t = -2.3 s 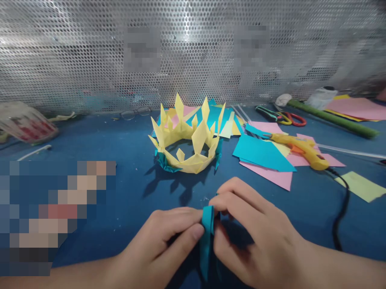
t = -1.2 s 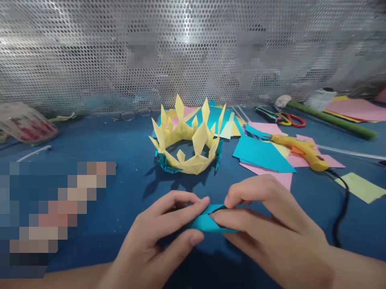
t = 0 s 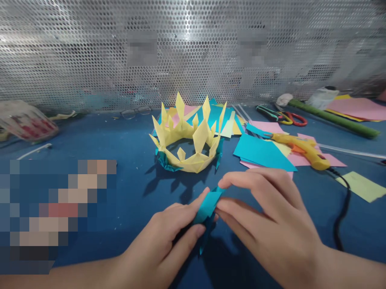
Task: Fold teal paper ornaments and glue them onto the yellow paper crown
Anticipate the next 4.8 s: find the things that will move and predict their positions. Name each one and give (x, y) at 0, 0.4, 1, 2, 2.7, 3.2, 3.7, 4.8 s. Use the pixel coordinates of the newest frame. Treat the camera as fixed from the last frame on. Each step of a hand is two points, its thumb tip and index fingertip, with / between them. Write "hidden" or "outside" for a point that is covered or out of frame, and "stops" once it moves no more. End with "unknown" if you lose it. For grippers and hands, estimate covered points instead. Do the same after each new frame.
folded teal paper ornament: (207, 211) (208, 217) (198, 196) (197, 241) (198, 235) (197, 236) (187, 232) (200, 225)
left hand: (200, 229)/(219, 211) (205, 234)/(224, 241) (199, 206)/(207, 187) (191, 233)/(188, 244) (192, 231)/(195, 232) (190, 235)/(195, 235) (197, 239)/(195, 241) (195, 220)/(196, 224)
right hand: (223, 195)/(217, 210) (218, 208)/(221, 228) (212, 230)/(193, 212) (212, 230)/(206, 251) (218, 228)/(209, 251) (218, 238)/(210, 254) (229, 257)/(206, 267) (219, 236)/(217, 254)

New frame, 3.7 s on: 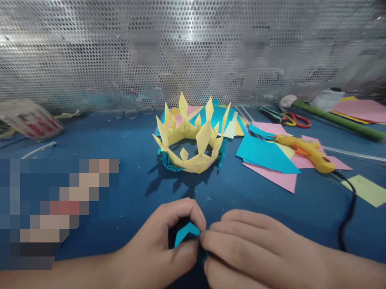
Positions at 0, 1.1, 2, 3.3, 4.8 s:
folded teal paper ornament: (191, 233) (204, 226) (200, 230) (198, 236) (208, 220)
left hand: (200, 240)/(199, 242) (198, 221)/(199, 225) (204, 232)/(199, 227) (214, 275)/(202, 234) (210, 231)/(214, 231)
right hand: (234, 259)/(210, 269) (223, 237)/(221, 256) (218, 237)/(214, 251) (223, 246)/(225, 265) (223, 224)/(215, 226)

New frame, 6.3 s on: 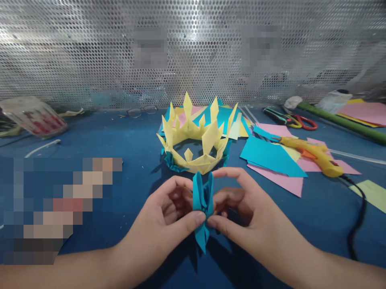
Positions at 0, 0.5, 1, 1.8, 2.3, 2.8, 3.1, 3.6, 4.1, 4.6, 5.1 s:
folded teal paper ornament: (203, 211) (206, 214) (212, 216) (208, 217) (208, 215) (206, 214) (208, 212) (206, 209) (197, 198) (195, 196) (196, 194)
yellow hot glue gun: (312, 152) (312, 152) (312, 152) (312, 152) (312, 152) (312, 152) (312, 152) (312, 152) (312, 152) (317, 135) (340, 100)
left hand: (207, 210)/(197, 197) (211, 215)/(196, 202) (213, 212)/(202, 213) (208, 207)/(193, 215) (208, 207)/(197, 212) (209, 213)/(194, 208) (211, 210)/(196, 217) (213, 210)/(193, 218) (201, 193)/(186, 203) (200, 186)/(186, 200) (198, 185)/(188, 189)
right hand: (210, 219)/(210, 180) (210, 210)/(207, 181) (215, 212)/(226, 185) (205, 211)/(213, 220) (205, 211)/(216, 217) (203, 218)/(209, 215) (205, 211)/(212, 207) (203, 209)/(216, 213) (314, 124)/(309, 127) (308, 146)/(303, 149) (315, 128)/(316, 127)

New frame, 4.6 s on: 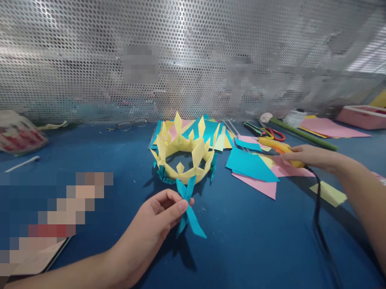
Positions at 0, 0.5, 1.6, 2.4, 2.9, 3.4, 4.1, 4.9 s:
yellow hot glue gun: (281, 149) (285, 129) (241, 173) (240, 175) (242, 179) (243, 192) (244, 177) (249, 195)
left hand: (192, 196)/(181, 210) (191, 195)/(181, 200) (192, 197)/(181, 203) (193, 198)/(182, 204) (191, 197)/(184, 198) (193, 198)/(180, 204) stops
right hand: (279, 156)/(276, 158) (280, 143)/(280, 142) (232, 169)/(229, 167) (233, 169)/(227, 165) (233, 169)/(226, 166) (234, 176)/(225, 176) (236, 169)/(229, 167) (244, 176)/(230, 178)

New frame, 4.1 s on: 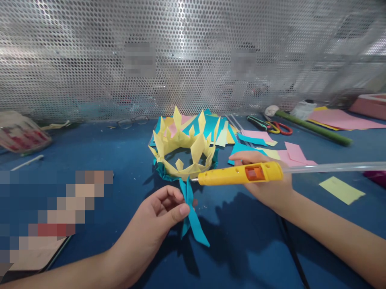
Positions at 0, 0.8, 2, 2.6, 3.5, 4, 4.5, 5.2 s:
yellow hot glue gun: (244, 174) (250, 194) (259, 195) (269, 184) (240, 201) (280, 132) (289, 159) (282, 158)
left hand: (194, 200)/(180, 204) (193, 198)/(179, 203) (194, 200)/(182, 206) (193, 197)/(182, 203) (193, 197)/(179, 202) (192, 195)/(187, 191) (191, 197)/(190, 194) (191, 199)/(192, 195)
right hand: (237, 165)/(230, 163) (245, 173)/(230, 175) (249, 172)/(234, 175) (245, 168)/(239, 171) (231, 192)/(233, 191) (273, 132)/(282, 138) (270, 140)/(289, 144) (197, 205)/(199, 207)

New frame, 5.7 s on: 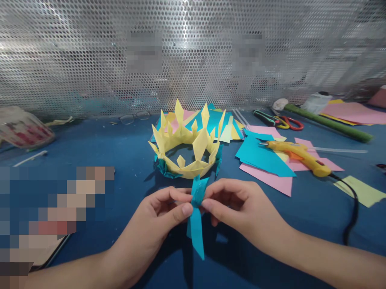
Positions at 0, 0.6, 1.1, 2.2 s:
folded teal paper ornament: (197, 211) (199, 214) (201, 215) (206, 230)
left hand: (196, 204)/(190, 210) (199, 208)/(192, 214) (197, 201)/(202, 202) (204, 229)/(199, 235)
right hand: (200, 204)/(202, 205) (199, 215)/(203, 212) (198, 208)/(208, 207) (199, 237)/(212, 224)

